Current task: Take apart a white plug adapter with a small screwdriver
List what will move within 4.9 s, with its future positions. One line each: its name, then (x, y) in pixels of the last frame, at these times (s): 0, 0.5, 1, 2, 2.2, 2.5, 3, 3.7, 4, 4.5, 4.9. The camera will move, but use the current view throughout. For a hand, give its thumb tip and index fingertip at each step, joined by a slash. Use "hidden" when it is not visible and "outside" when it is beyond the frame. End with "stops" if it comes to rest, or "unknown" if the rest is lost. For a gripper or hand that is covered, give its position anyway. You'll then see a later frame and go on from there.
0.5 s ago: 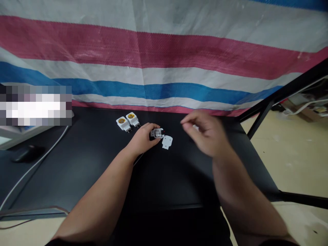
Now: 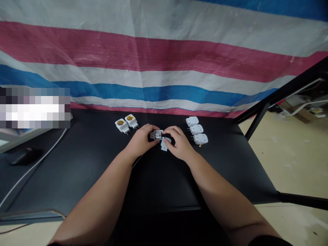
left hand: (158, 139)/(160, 131) (162, 144)/(160, 133) (161, 142)/(161, 132) (161, 140)/(160, 130) (162, 140)/(160, 131) (161, 140)/(160, 131) (164, 145)/(165, 131) (160, 137)/(158, 126) (160, 137)/(158, 125) stops
right hand: (166, 139)/(162, 134) (166, 139)/(161, 133) (167, 140)/(163, 133) (165, 143)/(170, 144) (164, 142)/(172, 143) (164, 142)/(171, 139) (167, 137)/(166, 138) (175, 143)/(173, 145) (174, 146)/(173, 145) (169, 160)/(168, 158) (165, 142)/(166, 136)

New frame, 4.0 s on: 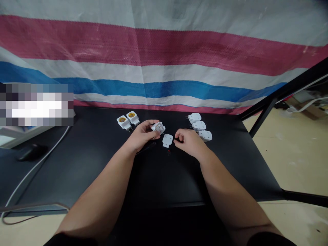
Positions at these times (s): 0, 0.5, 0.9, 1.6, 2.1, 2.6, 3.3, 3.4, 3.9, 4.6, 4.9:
opened white plug adapter body: (158, 128) (159, 128) (159, 127) (159, 128) (161, 131) (162, 132) (164, 135) (164, 135) (162, 132) stops
left hand: (162, 133)/(160, 122) (158, 132)/(160, 123) (159, 133)/(157, 122) (160, 134)/(158, 122) (164, 137)/(161, 127) (165, 140)/(163, 128) (165, 140)/(166, 132) (165, 140)/(166, 131) (166, 141)/(166, 128) (167, 142)/(164, 131) (167, 142)/(164, 131)
right hand: (176, 142)/(175, 142) (171, 156)/(170, 155) (167, 139)/(168, 133) (165, 136)/(168, 131) (168, 134)/(168, 130) (170, 133)/(168, 130) (169, 133)/(172, 134) (168, 133)/(172, 134) (169, 134)/(169, 131) (168, 135)/(167, 134) (168, 135)/(166, 135)

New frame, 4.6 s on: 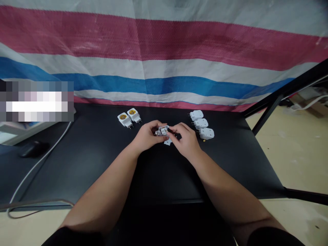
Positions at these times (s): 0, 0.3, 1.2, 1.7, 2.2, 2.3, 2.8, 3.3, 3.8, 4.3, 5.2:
left hand: (168, 139)/(166, 129) (169, 140)/(165, 129) (166, 138)/(162, 127) (167, 130)/(161, 127) (169, 133)/(165, 124) (169, 134)/(165, 124) (170, 136)/(166, 126) (164, 129)/(158, 121) (165, 129)/(159, 121) (167, 135)/(162, 123) (169, 140)/(165, 130)
right hand: (169, 133)/(168, 131) (169, 133)/(168, 133) (169, 134)/(169, 135) (168, 133)/(172, 134) (170, 132)/(165, 129) (170, 131)/(165, 129) (171, 132)/(169, 132) (180, 132)/(178, 133) (175, 133)/(173, 130) (170, 132)/(171, 127) (171, 131)/(173, 131)

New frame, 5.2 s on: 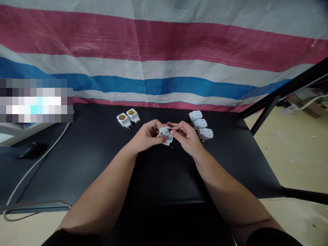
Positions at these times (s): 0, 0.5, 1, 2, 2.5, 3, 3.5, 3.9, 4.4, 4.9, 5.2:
opened white plug adapter body: (165, 132) (161, 130) (159, 126) (161, 131) (161, 130) (162, 132) (161, 131) (160, 128) (161, 129) (162, 131) (163, 133)
left hand: (168, 140)/(164, 131) (167, 139)/(163, 128) (164, 133)/(160, 123) (167, 137)/(166, 127) (167, 137)/(166, 127) (166, 138)/(166, 130) (167, 137)/(165, 127) (165, 134)/(163, 124) (166, 136)/(164, 126) (168, 138)/(166, 128) (169, 139)/(167, 129)
right hand: (170, 132)/(173, 132) (170, 139)/(173, 138) (175, 149)/(171, 151) (171, 134)/(166, 128) (170, 134)/(166, 131) (170, 136)/(165, 133) (171, 135)/(166, 132) (167, 138)/(167, 132) (170, 132)/(173, 133) (169, 133)/(169, 134) (167, 135)/(169, 136)

